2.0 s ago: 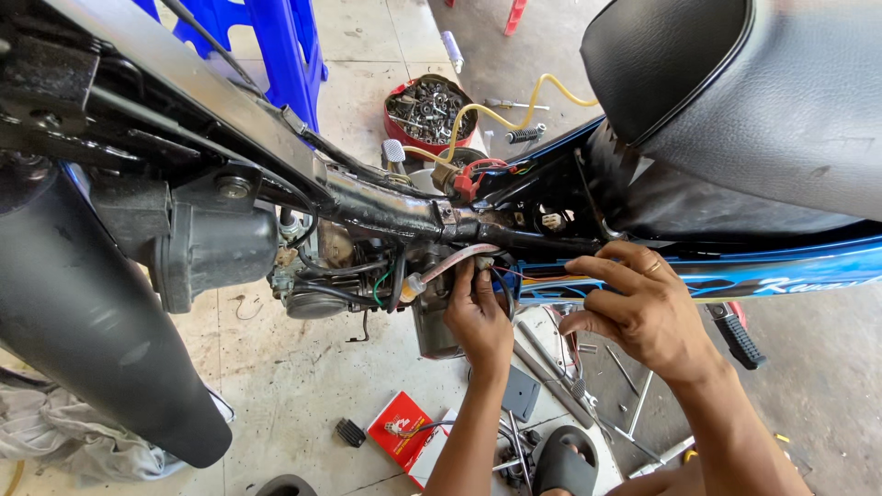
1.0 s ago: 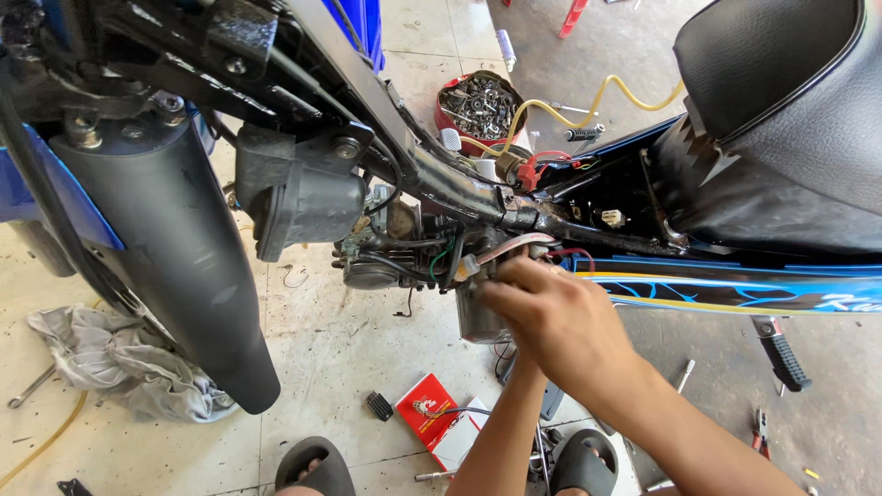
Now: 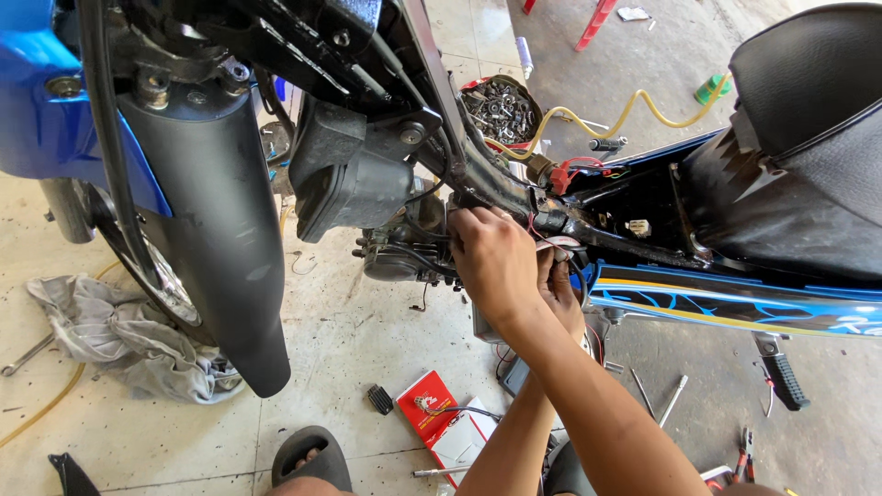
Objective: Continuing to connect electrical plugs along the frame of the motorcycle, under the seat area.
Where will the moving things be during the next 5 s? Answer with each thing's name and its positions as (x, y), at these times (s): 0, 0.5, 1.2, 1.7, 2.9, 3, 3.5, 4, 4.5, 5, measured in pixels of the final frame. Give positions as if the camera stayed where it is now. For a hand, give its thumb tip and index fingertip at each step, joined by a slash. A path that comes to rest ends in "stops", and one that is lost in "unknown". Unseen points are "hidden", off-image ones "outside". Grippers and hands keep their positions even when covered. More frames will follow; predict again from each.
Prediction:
thin red wire: (540, 237) (542, 239) (537, 237) (601, 264) (623, 298) (625, 301) (612, 271) (615, 270) (677, 278) (744, 285)
white four-pin connector plug: (638, 227) (638, 227) (638, 227) (638, 227) (638, 227) (638, 227) (638, 227) (638, 227) (638, 227) (644, 203)
left hand: (564, 255)/(549, 239) (558, 260)/(545, 242) (557, 266)/(546, 248) (558, 270)/(551, 252) (553, 274)/(546, 248) (553, 273)/(547, 248) (574, 281)/(547, 265) (571, 286)/(545, 261) (630, 268)/(619, 249) (658, 198)/(656, 197)
right hand: (458, 241)/(452, 237) (460, 242)/(457, 238) (451, 242)/(448, 243) (538, 283)/(533, 264) (604, 307)/(595, 311) (605, 308)/(596, 313) (623, 287)/(624, 285) (635, 288)/(633, 287) (690, 299)/(697, 291) (762, 307)/(765, 308)

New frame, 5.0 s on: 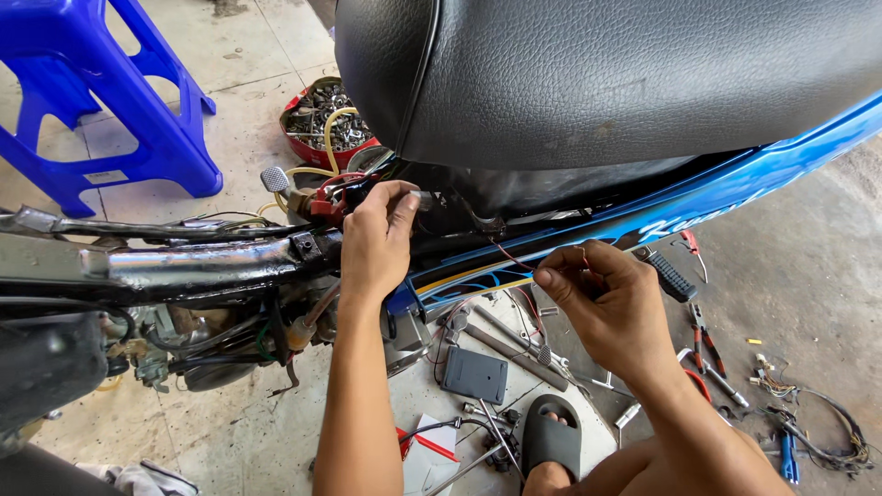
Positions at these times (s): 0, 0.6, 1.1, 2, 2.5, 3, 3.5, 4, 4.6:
thin red wire: (520, 260) (474, 259) (492, 266) (466, 257) (452, 250) (451, 254) (452, 245) (448, 247) (515, 232)
white four-pin connector plug: (419, 201) (414, 199) (406, 220) (413, 230) (423, 237) (424, 238) (428, 238) (429, 240) (433, 244)
left hand: (411, 200)/(417, 195) (402, 187)/(412, 182) (424, 235)/(416, 192) (430, 246)/(430, 217) (441, 248)/(444, 216) (439, 255)/(444, 220) (433, 249)/(447, 227) stops
right hand: (541, 278)/(548, 275) (496, 275)/(500, 269) (511, 280)/(518, 276) (489, 270)/(485, 261) (469, 259)/(467, 252) (471, 264)/(469, 263) (476, 258)/(476, 252) (465, 258)/(464, 247) (446, 253)/(445, 255)

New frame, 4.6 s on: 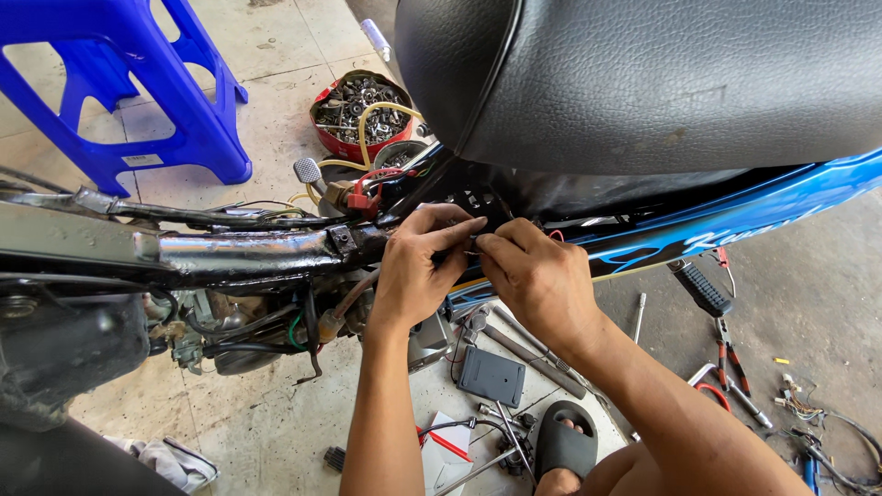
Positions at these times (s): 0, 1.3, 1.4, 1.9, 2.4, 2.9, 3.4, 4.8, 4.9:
thin red wire: (555, 234) (503, 258) (478, 256) (387, 264) (461, 257) (619, 414) (586, 386) (466, 359) (465, 359)
white four-pin connector plug: (469, 242) (477, 214) (470, 218) (459, 214) (461, 215) (481, 226) stops
left hand: (468, 250)/(487, 223) (469, 241)/(482, 226) (463, 237)/(473, 222) (454, 221)/(457, 200) (455, 229)/(453, 209) (554, 362)/(563, 333) (590, 405)/(592, 387) (414, 330)/(413, 316) (419, 328)/(419, 313)
right hand: (483, 252)/(482, 255) (389, 354)/(340, 318) (311, 362)/(296, 346) (257, 327)/(277, 330) (326, 331)/(315, 320) (655, 373)/(656, 357) (596, 399)/(589, 388) (479, 364)/(474, 362) (476, 361)/(472, 361)

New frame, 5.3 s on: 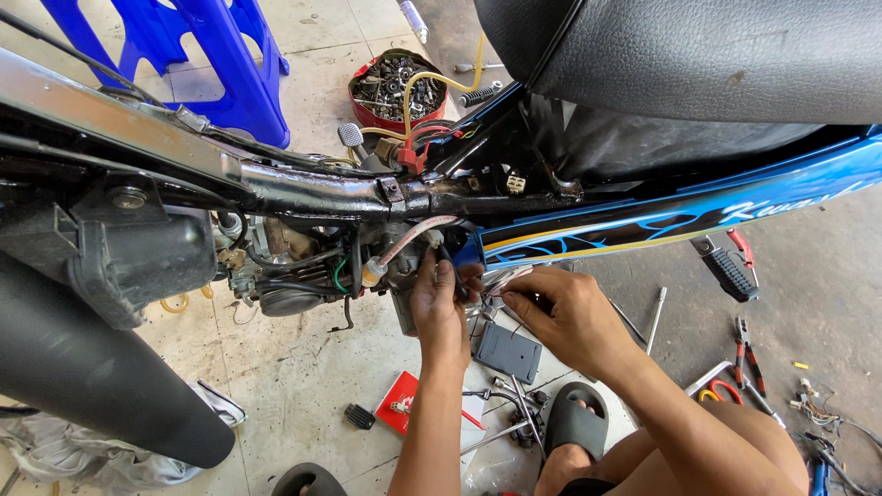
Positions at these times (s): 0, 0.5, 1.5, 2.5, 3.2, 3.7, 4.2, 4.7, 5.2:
thin red wire: (493, 296) (490, 298) (488, 338) (461, 273) (454, 252) (454, 253) (454, 250) (454, 249) hidden
small translucent plug with black cable: (433, 238) (436, 234) (422, 226) (441, 219) (447, 218) (442, 217) (442, 220) (444, 218) (451, 218)
left hand: (443, 269)/(446, 248) (460, 259)/(427, 229) (434, 258)/(424, 233) (436, 256)/(434, 227) (446, 255)/(443, 223) (449, 248)/(440, 227) (449, 245)/(438, 230) (447, 245)/(438, 233) (442, 250)/(437, 233)
right hand: (505, 300)/(499, 300) (504, 298)/(498, 298) (474, 277)/(468, 284) (471, 267)/(470, 266) (463, 261)/(466, 266) (467, 259)/(465, 262) (465, 261)/(465, 262) (463, 265)/(461, 259) (461, 257)/(459, 255)

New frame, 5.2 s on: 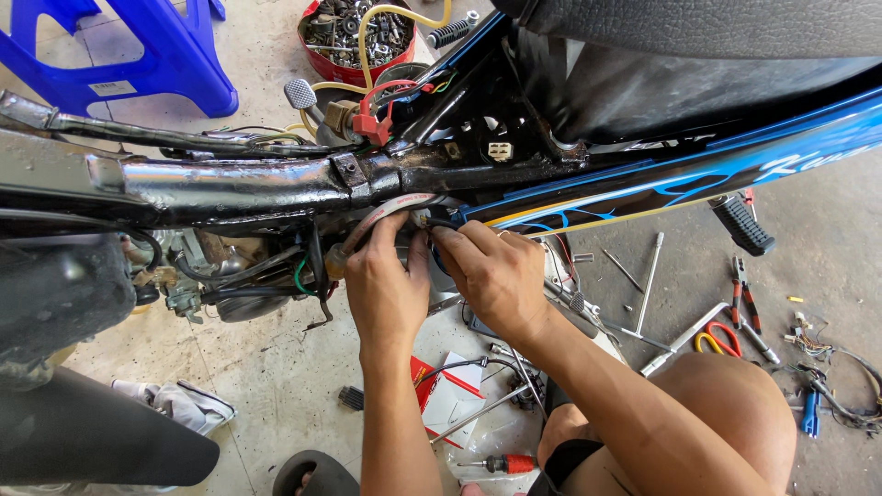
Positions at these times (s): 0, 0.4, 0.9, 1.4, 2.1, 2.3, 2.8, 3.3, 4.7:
thin red wire: hidden hidden hidden (429, 249) (432, 250) (447, 252) (481, 292) (417, 317) (501, 341)
left hand: (419, 237)/(410, 215) (419, 237)/(411, 214) (413, 239)/(412, 213) (417, 238)/(411, 214) (421, 231)/(414, 224) (420, 232)/(416, 221) (420, 238)/(415, 221) (421, 233)/(415, 221) (410, 258)/(413, 224)
right hand: (441, 246)/(439, 244) (445, 248)/(439, 247) (442, 240)/(431, 241) (435, 237)/(438, 244) (443, 243)/(439, 229) (459, 265)/(459, 238) (558, 354)/(524, 323) (397, 413)/(342, 393) (582, 385)/(572, 378)

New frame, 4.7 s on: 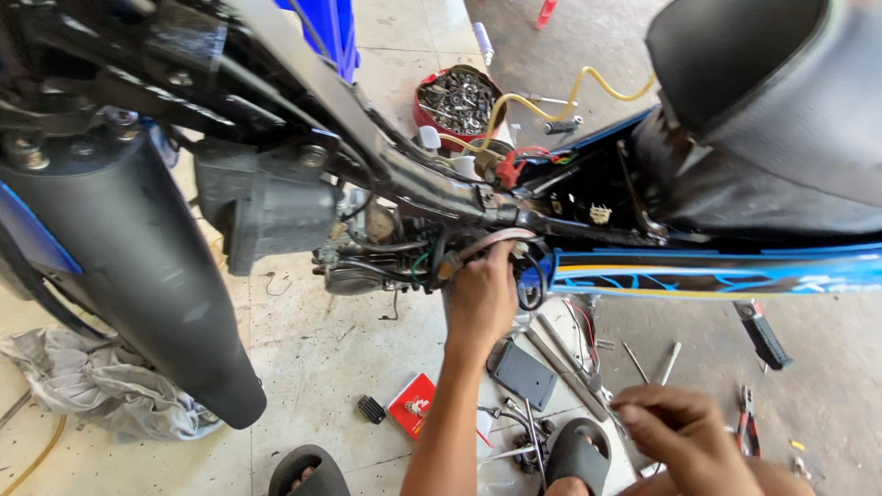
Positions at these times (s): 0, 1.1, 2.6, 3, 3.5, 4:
black finned voltage regulator: (371, 409) (383, 410) (536, 198) (530, 181) (531, 181) (523, 187)
thin red wire: (565, 361) (581, 340) hidden hidden hidden hidden
white four-pin connector plug: (599, 214) (599, 214) (588, 199) (576, 187) (565, 191) (564, 195)
left hand: (507, 273)/(514, 249) (396, 388)/(364, 401) (541, 220)/(582, 194) (547, 210)/(568, 176) (550, 207)/(566, 175) (547, 215)/(555, 184)
right hand: (626, 416)/(616, 410) (601, 354)/(592, 344) (607, 221)/(602, 212) (596, 206)/(587, 184) (586, 204)/(569, 193) (582, 204)/(574, 191)

